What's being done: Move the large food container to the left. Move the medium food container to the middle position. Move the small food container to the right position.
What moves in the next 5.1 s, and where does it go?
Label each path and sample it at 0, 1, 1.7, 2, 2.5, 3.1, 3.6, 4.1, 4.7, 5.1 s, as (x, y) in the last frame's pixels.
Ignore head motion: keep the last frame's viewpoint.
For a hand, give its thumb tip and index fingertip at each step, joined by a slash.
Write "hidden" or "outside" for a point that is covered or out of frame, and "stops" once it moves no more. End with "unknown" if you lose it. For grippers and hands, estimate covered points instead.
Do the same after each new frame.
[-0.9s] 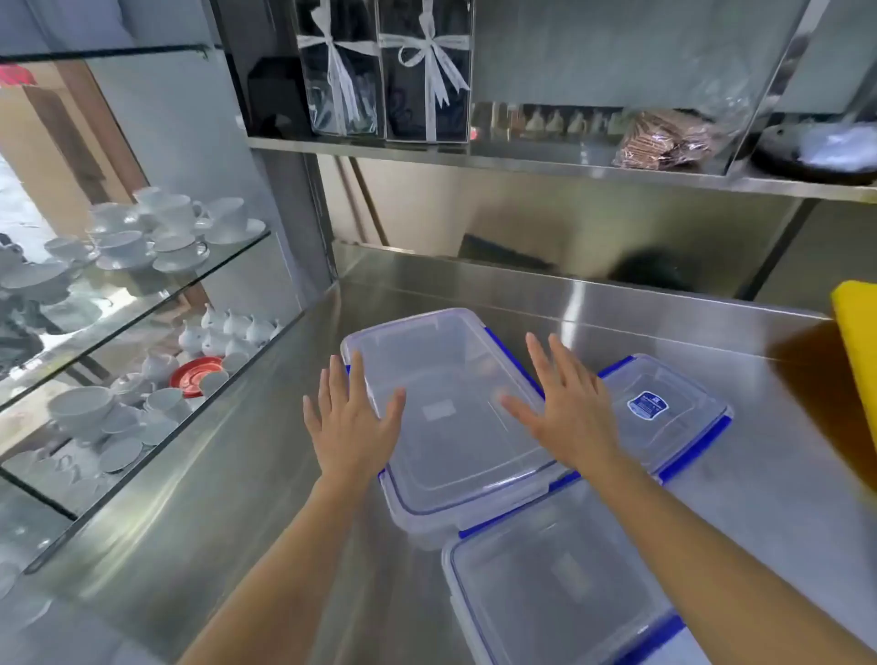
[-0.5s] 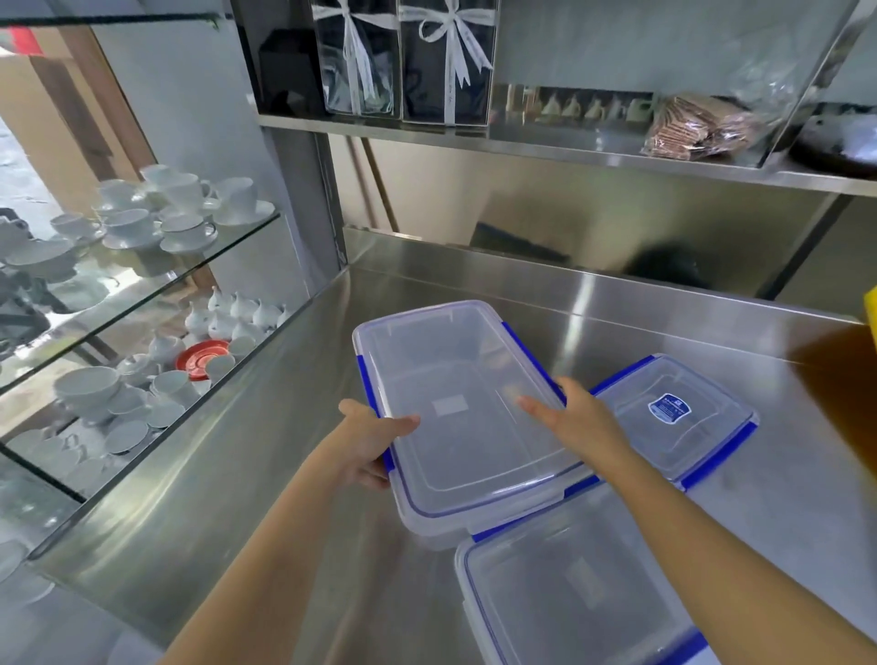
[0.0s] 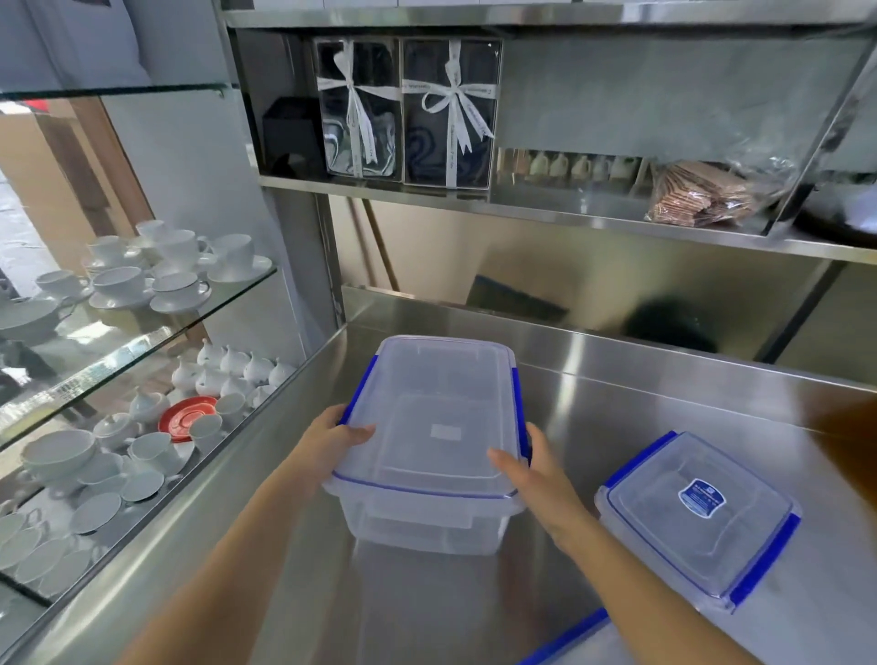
large clear food container with blue clips: (436, 428) (423, 373) (413, 371) stops
small clear food container with blue label: (699, 514) (699, 514) (699, 514) (678, 481) (593, 402) (555, 388) stops
medium plain clear food container with blue clips: (582, 647) (582, 647) (582, 647) (582, 647) (582, 647) (582, 647) (582, 647) (582, 647) (620, 588) (680, 572)
left hand: (373, 429)/(366, 412) (381, 355)/(367, 339) (663, 488)/(605, 438) (651, 495)/(622, 468) (573, 420)/(540, 402) (533, 395)/(507, 388) (553, 424)/(522, 395) (623, 655)/(588, 569) (588, 557)/(530, 498) (674, 617)/(635, 570)
right hand: (482, 449)/(498, 426) (475, 374)/(501, 360) (701, 503)/(775, 535) (683, 486)/(729, 482) (607, 408)/(627, 394) (567, 387)/(587, 380) (602, 408)/(636, 396) (626, 602)/(617, 540) (741, 610)/outside outside/(767, 608)

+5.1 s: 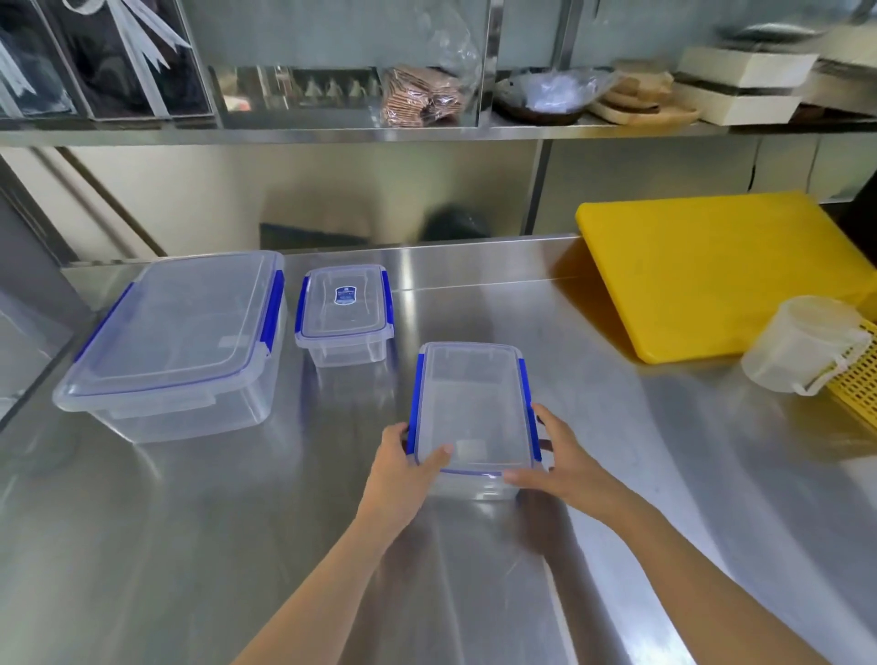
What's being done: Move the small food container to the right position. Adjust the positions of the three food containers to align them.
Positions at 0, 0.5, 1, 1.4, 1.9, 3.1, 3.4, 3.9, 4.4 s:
small clear food container with blue label: (345, 310) (345, 310) (345, 310) (345, 310) (345, 310) (380, 306) (404, 304) (364, 295) (398, 292)
medium plain clear food container with blue clips: (473, 414) (466, 352) (453, 299) (461, 294) (547, 278) (521, 262) stops
left hand: (450, 442)/(423, 424) (454, 393)/(446, 380) (460, 355)/(449, 327) (451, 310)/(428, 303) (544, 299)/(512, 291) (374, 297)/(343, 298) (395, 294)/(367, 294) (292, 269)/(266, 266) (109, 340)/(81, 359)
right hand: (496, 470)/(515, 408) (463, 408)/(492, 339) (461, 336)/(476, 287) (478, 336)/(482, 287) (574, 325)/(568, 280) (394, 300)/(411, 289) (424, 295)/(433, 286) (373, 270)/(385, 257) (232, 322)/(278, 303)

